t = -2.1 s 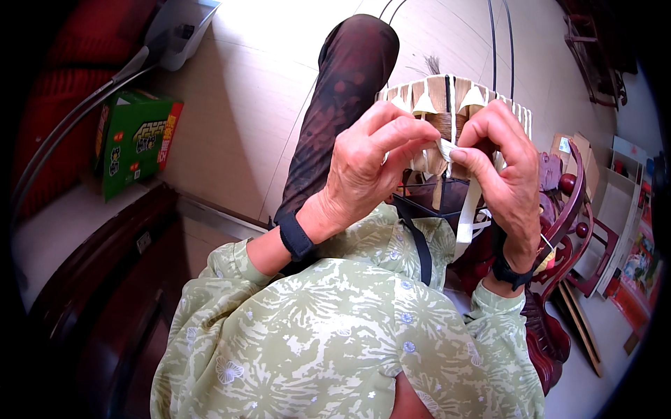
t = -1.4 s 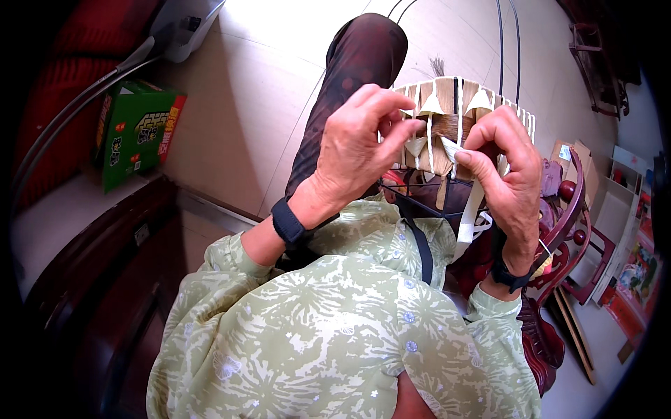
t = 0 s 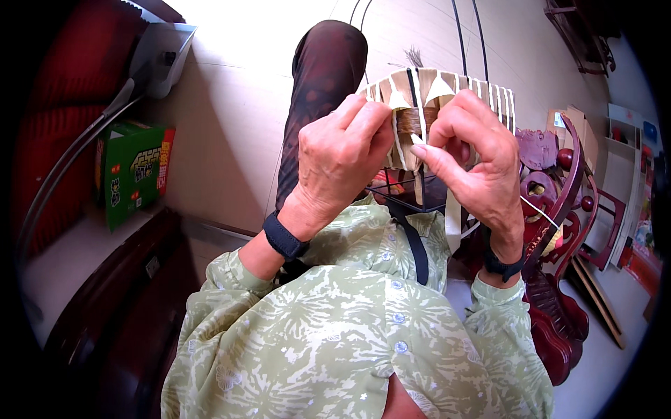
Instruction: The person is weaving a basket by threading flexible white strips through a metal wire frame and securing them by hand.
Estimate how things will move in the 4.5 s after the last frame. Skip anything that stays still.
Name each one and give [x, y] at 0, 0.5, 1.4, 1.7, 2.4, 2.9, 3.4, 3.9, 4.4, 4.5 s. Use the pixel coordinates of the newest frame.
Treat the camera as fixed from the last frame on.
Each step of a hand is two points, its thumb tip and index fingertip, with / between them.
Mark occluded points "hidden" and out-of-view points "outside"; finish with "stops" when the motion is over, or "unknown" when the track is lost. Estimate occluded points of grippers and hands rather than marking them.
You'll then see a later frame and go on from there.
wire-frame basket with tan weaving: [425, 124] [439, 128] [446, 125] [447, 125] [447, 126] [451, 123] [462, 125] stops
flat white weaving strip: [453, 209] [458, 188] [458, 182] [461, 186] [459, 186] [455, 180] [452, 181] [456, 188] [454, 183] [455, 182]
left hand: [378, 119]/[383, 112] [404, 152]/[418, 133] [415, 141]/[416, 128] [422, 132]/[423, 115] [425, 125]/[418, 102] [434, 91]/[422, 76] [427, 84]/[429, 74] [428, 91]/[428, 82] [432, 98]/[424, 89] [430, 100]/[424, 92]
right hand: [425, 148]/[443, 144] [463, 123]/[467, 115] [442, 84]/[446, 79] [436, 89]/[436, 84] [439, 86]/[438, 82] [462, 95]/[471, 89] [458, 95]/[467, 94] [454, 95]/[460, 84] [455, 92]/[461, 76] [460, 99]/[474, 85]

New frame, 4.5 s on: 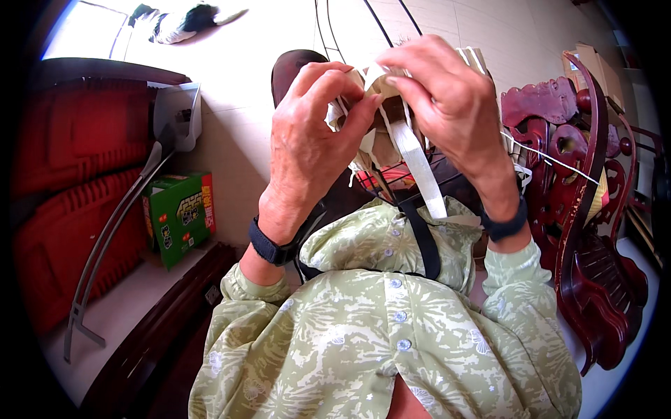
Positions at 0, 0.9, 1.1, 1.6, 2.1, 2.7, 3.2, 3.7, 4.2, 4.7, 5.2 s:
wire-frame basket with tan weaving: [405, 113] [414, 112] [414, 111] [413, 110] [414, 110] [425, 106] [432, 105] [429, 111] [424, 111] stops
flat white weaving strip: [419, 168] [426, 153] [432, 160] [453, 159] [459, 163] [498, 234] [523, 246] [487, 96] [483, 89] [497, 89] [505, 103]
left hand: [367, 98]/[357, 94] [361, 102]/[351, 104] [362, 104]/[351, 103] [368, 109]/[354, 102] [361, 98]/[359, 87] [439, 180]/[467, 158] [435, 175]/[454, 159] [454, 173]/[464, 135] [458, 171]/[469, 152] [455, 175]/[459, 169] [451, 160]/[465, 176]
right hand: [397, 84]/[400, 64] [434, 164]/[452, 173] [441, 169]/[457, 176] [462, 168]/[476, 177] [465, 167]/[470, 176] [532, 313]/[528, 301] [594, 338]/[579, 337] [507, 198]/[504, 192] [481, 134]/[491, 145] [487, 132]/[474, 116] [490, 130]/[482, 113]

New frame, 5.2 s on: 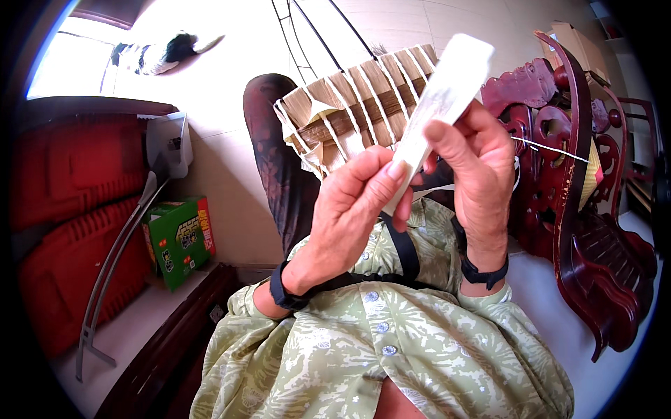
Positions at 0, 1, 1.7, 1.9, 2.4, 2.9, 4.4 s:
wire-frame basket with tan weaving: [365, 113] [365, 113] [365, 113] [365, 113] [365, 113] [365, 113] [390, 107]
flat white weaving strip: [446, 94] [456, 99] [424, 86] [381, 94] [366, 120] [396, 153] [374, 155]
left hand: [395, 161]/[417, 175] [405, 176]/[406, 162] [383, 179]/[390, 147] [339, 114]/[338, 88] [358, 96]/[335, 71] [371, 86]/[361, 88] [351, 117]/[358, 95]
right hand: [432, 125]/[424, 109] [418, 153]/[429, 135] [416, 111]/[423, 120] [386, 123]/[385, 116] [378, 134]/[385, 125] [389, 115]/[384, 115] [386, 160]/[397, 160]

